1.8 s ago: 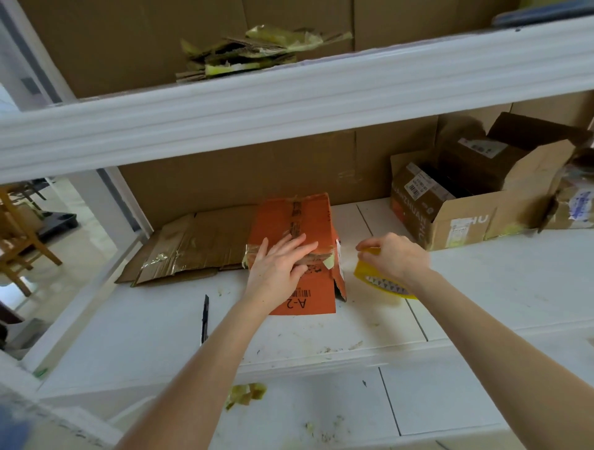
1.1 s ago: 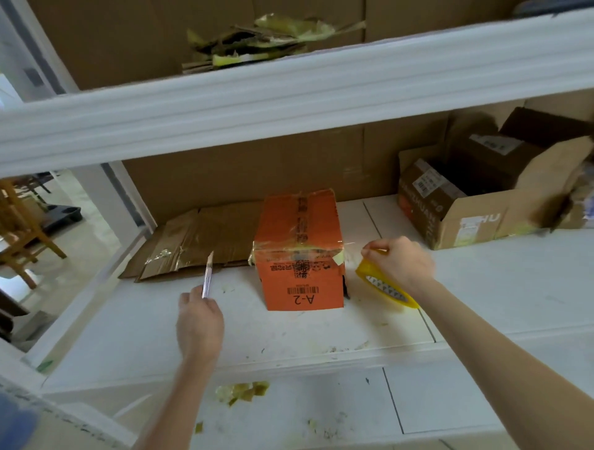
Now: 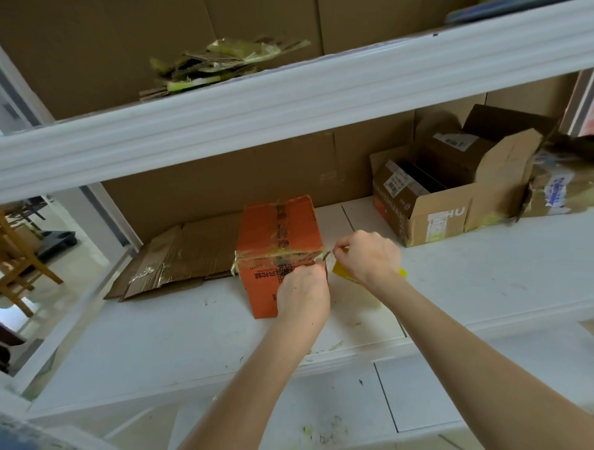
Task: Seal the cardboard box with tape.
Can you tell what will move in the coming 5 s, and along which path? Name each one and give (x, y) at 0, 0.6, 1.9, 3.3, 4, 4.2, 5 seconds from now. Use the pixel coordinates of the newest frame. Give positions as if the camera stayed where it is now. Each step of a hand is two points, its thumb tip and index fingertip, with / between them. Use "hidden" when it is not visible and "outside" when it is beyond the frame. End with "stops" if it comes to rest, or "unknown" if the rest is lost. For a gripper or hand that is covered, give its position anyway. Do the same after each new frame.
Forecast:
orange cardboard box: (280, 252) (280, 252) (280, 252) (280, 252) (275, 250) (275, 252) (275, 264)
yellow tape roll: (351, 271) (359, 283) (355, 272) (369, 262) (384, 284) stops
slim black utility knife: (324, 259) (326, 261) (202, 309) (195, 324) stops
left hand: (302, 283)/(319, 262) (304, 281)/(319, 267) (197, 329)/(195, 311) (360, 242)/(351, 246) (252, 254)/(228, 238) (254, 257)/(230, 245) (219, 269)/(239, 264)
right hand: (342, 243)/(338, 253) (342, 247)/(343, 252) (351, 236)/(346, 239) (354, 266)/(361, 236) (284, 249)/(316, 222) (282, 254)/(311, 229) (309, 259)/(308, 259)

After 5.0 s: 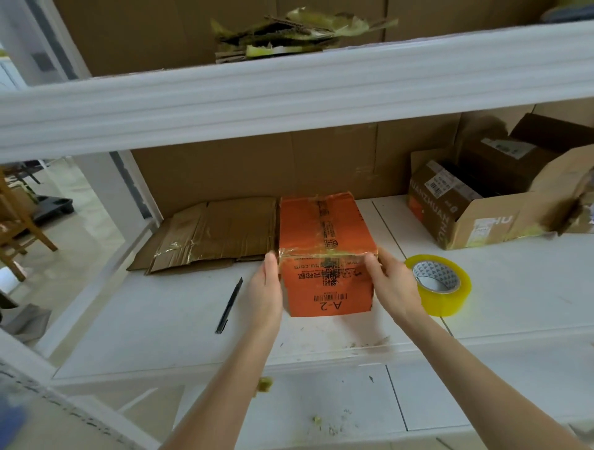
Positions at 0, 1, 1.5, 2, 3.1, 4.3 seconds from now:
orange cardboard box: (326, 252) (324, 254) (328, 250) (311, 261) (354, 250) (343, 247)
yellow tape roll: (437, 284) (437, 284) (437, 284) (437, 284) (437, 284) (438, 253)
left hand: (273, 251)/(290, 248) (295, 250)/(273, 234) (287, 254)/(279, 242) (251, 246)/(231, 248) (340, 244)/(316, 220) (360, 243)/(346, 216)
right hand: (366, 251)/(360, 250) (365, 236)/(358, 240) (358, 251)/(367, 226) (357, 224)/(378, 209) (389, 247)/(399, 238) (429, 251)/(433, 250)

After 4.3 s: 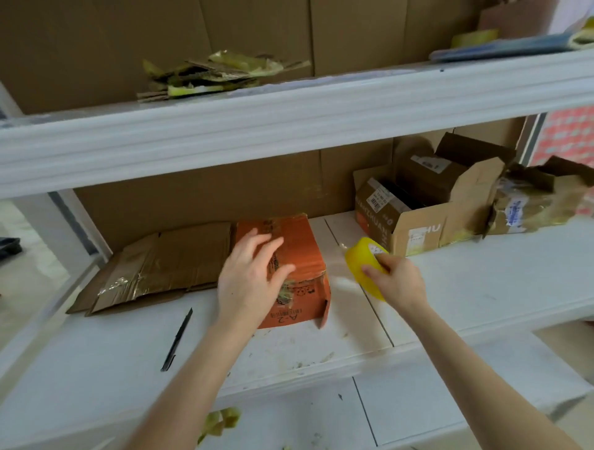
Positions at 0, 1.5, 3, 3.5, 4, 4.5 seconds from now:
orange cardboard box: (290, 264) (290, 264) (290, 264) (290, 264) (290, 264) (275, 266)
yellow tape roll: (368, 265) (348, 314) (349, 272) (337, 267) (339, 280) (343, 296)
left hand: (292, 263)/(279, 238) (203, 264)/(210, 265) (209, 287)/(214, 287) (225, 269)/(233, 274) (247, 274)/(262, 258) (285, 281)/(294, 264)
right hand: (363, 264)/(367, 263) (343, 305)/(336, 305) (341, 265)/(341, 250) (326, 258)/(326, 248) (325, 272)/(327, 259) (333, 295)/(335, 269)

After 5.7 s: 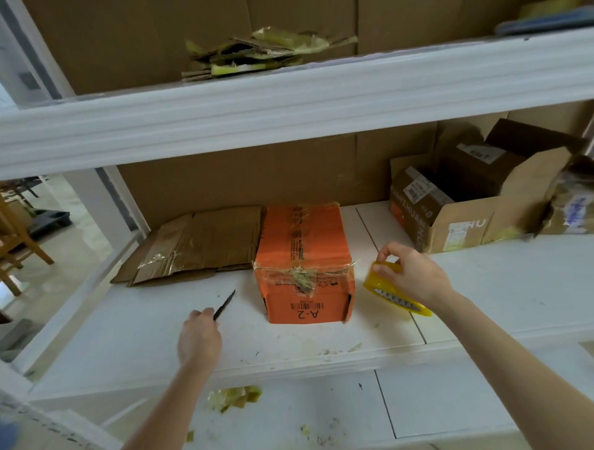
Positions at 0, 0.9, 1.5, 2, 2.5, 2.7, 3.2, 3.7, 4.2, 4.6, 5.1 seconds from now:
yellow tape roll: (394, 290) (399, 301) (410, 286) (382, 279) (386, 278) (397, 282) (426, 280) (414, 268) (442, 295) (425, 297) (425, 297)
slim black utility knife: (223, 307) (378, 275) (372, 287) (204, 294) (197, 318) stops
left hand: (209, 321)/(209, 314) (351, 302)/(367, 263) (354, 299)/(366, 283) (194, 307)/(198, 292) (322, 251)/(327, 244) (388, 258)/(391, 247) (413, 258)/(419, 249) (396, 254)/(387, 253) (261, 275)/(244, 256) (297, 264)/(279, 240) (281, 265)/(263, 248)
right hand: (373, 262)/(380, 264) (381, 257)/(382, 264) (402, 241)/(407, 253) (376, 244)/(381, 250) (382, 259)/(384, 253) (388, 263)/(393, 257) (414, 266)/(428, 236) (407, 276)/(414, 245) (385, 275)/(391, 257) (325, 262)/(345, 237) (335, 259)/(354, 233)

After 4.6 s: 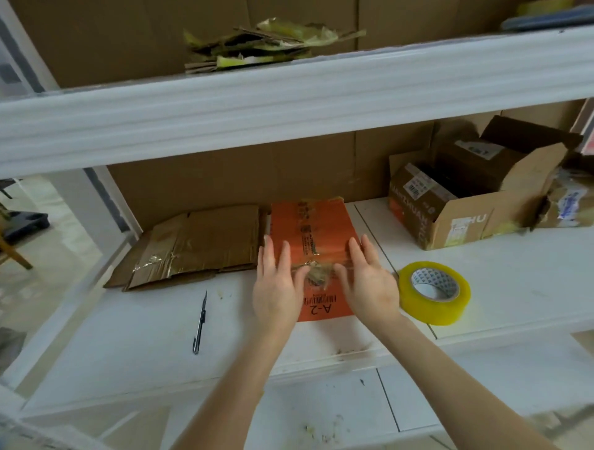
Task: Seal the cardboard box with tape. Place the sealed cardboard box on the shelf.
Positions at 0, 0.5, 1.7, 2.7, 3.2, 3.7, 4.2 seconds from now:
orange cardboard box: (314, 258) (316, 258) (318, 257) (317, 255) (318, 255) (340, 211) (372, 179)
left hand: (306, 264)/(286, 239) (288, 265)/(268, 248) (269, 246)/(269, 245) (258, 255)/(256, 242) (285, 239)/(287, 239) (284, 226)/(292, 205) (410, 200)/(411, 171)
right hand: (335, 260)/(353, 235) (344, 257)/(362, 231) (370, 239)/(364, 246) (371, 258)/(358, 251) (350, 243)/(348, 242) (410, 186)/(371, 209) (515, 177)/(477, 191)

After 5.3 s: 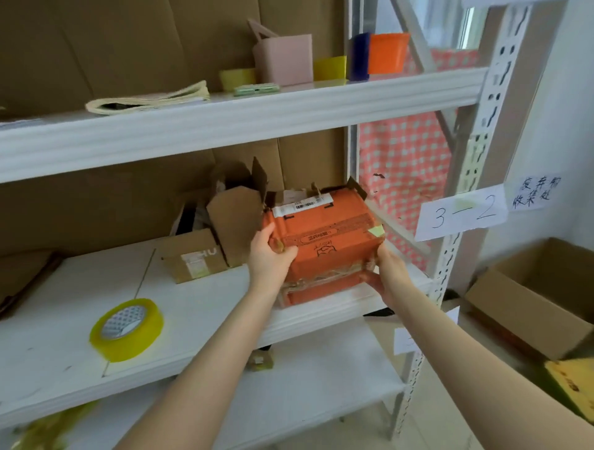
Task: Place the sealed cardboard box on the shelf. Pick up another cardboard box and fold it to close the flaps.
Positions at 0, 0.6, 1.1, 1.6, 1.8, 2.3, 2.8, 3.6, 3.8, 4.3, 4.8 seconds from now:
orange cardboard box: (325, 245) (317, 248) (350, 244) (350, 244) hidden hidden hidden hidden hidden hidden hidden
plain brown cardboard box: (23, 278) (23, 278) (23, 278) (23, 278) (23, 278) (23, 278) (23, 278) (3, 288) (9, 269) (46, 296) (30, 294)
left hand: (296, 243)/(275, 219) (279, 271)/(257, 244) (167, 334)/(153, 298) outside outside outside outside outside outside outside outside
right hand: (380, 245)/(365, 252) (333, 278)/(336, 268) (196, 313)/(198, 288) (2, 356)/(16, 329) outside outside outside outside/(3, 290) outside outside/(28, 287) outside

